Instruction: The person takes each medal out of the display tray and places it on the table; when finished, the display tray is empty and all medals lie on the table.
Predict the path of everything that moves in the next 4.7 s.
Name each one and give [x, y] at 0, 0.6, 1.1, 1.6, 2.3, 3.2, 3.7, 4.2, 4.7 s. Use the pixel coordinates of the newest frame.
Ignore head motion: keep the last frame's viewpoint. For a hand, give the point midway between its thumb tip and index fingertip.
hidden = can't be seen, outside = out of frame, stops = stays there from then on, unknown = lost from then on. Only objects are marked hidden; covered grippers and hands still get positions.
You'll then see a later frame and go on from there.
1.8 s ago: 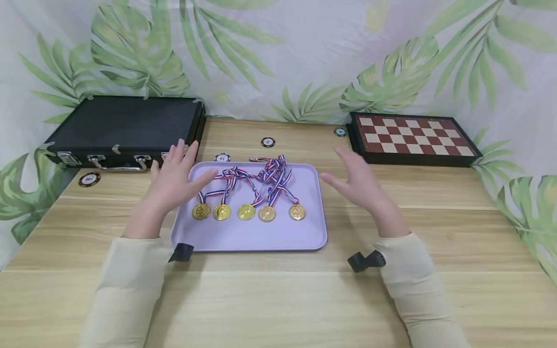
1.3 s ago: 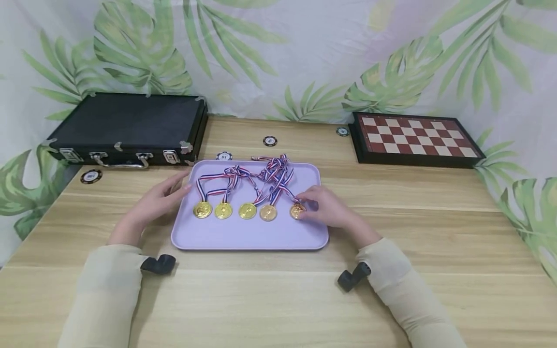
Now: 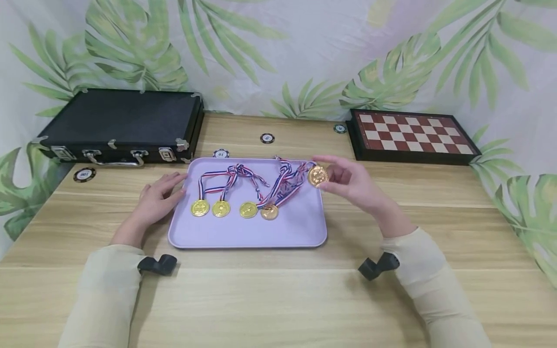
bronze medal with striped ribbon: [318, 176] [340, 135] [366, 139] [339, 175] [333, 202] stops
bronze medal with striped ribbon: [269, 212] [269, 212] [269, 212] [269, 212] [269, 212] [272, 212] [274, 213] [277, 216] [290, 217]
right hand: [306, 173] [327, 133] [354, 134] [328, 172] [320, 200] [265, 211] [260, 214] [265, 217] [276, 216]

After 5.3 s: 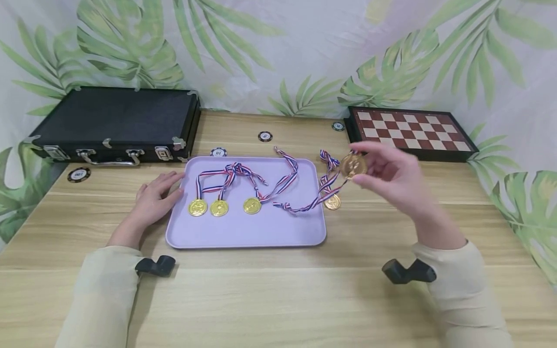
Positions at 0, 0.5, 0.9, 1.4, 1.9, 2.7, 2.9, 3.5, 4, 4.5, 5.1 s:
bronze medal with striped ribbon: [352, 166] [402, 114] [379, 124] [360, 188] [355, 200] stops
gold medal with striped ribbon: [252, 206] [252, 206] [252, 206] [252, 206] [252, 206] [252, 206] [252, 206] [256, 208] [278, 211] [348, 172] [425, 142]
right hand: [342, 165] [390, 111] [365, 123] [347, 186] [342, 198] [264, 196] [245, 202] [244, 207] [264, 207] [335, 170] [411, 139]

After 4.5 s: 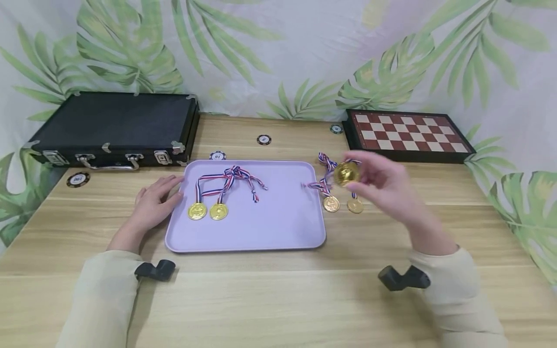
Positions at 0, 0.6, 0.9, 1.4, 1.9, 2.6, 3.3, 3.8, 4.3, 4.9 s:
gold medal with striped ribbon: [346, 174] [423, 143] [407, 132] [384, 168] [378, 194] [375, 203] stops
gold medal with striped ribbon: [218, 212] [218, 212] [218, 212] [218, 212] [218, 212] [218, 212] [218, 212] [219, 211] [220, 213] [240, 221]
right hand: [334, 172] [409, 140] [393, 130] [372, 165] [365, 191] [362, 200] [267, 181] [207, 208] [210, 212] [227, 218]

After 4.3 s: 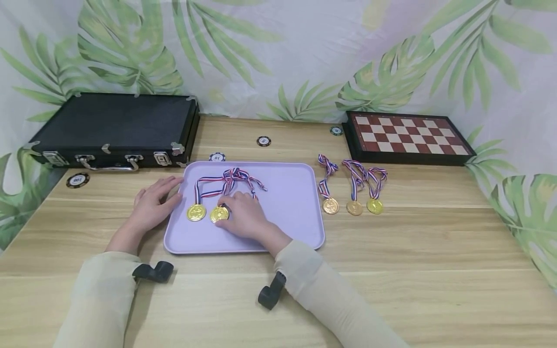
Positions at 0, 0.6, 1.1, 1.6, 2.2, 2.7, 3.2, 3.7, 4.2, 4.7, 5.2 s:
gold medal with striped ribbon: [219, 215] [239, 223] [317, 178] [427, 160] [418, 140] [393, 193] [397, 200] [392, 202] stops
right hand: [209, 213] [226, 219] [303, 176] [413, 156] [403, 139] [378, 191] [383, 197] [377, 201] [330, 174] [199, 203] [186, 211]

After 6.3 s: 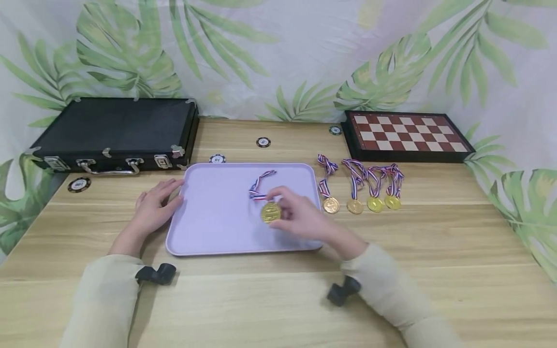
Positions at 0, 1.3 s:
gold medal with striped ribbon: [271, 214] [455, 133]
right hand: [257, 212] [437, 133]

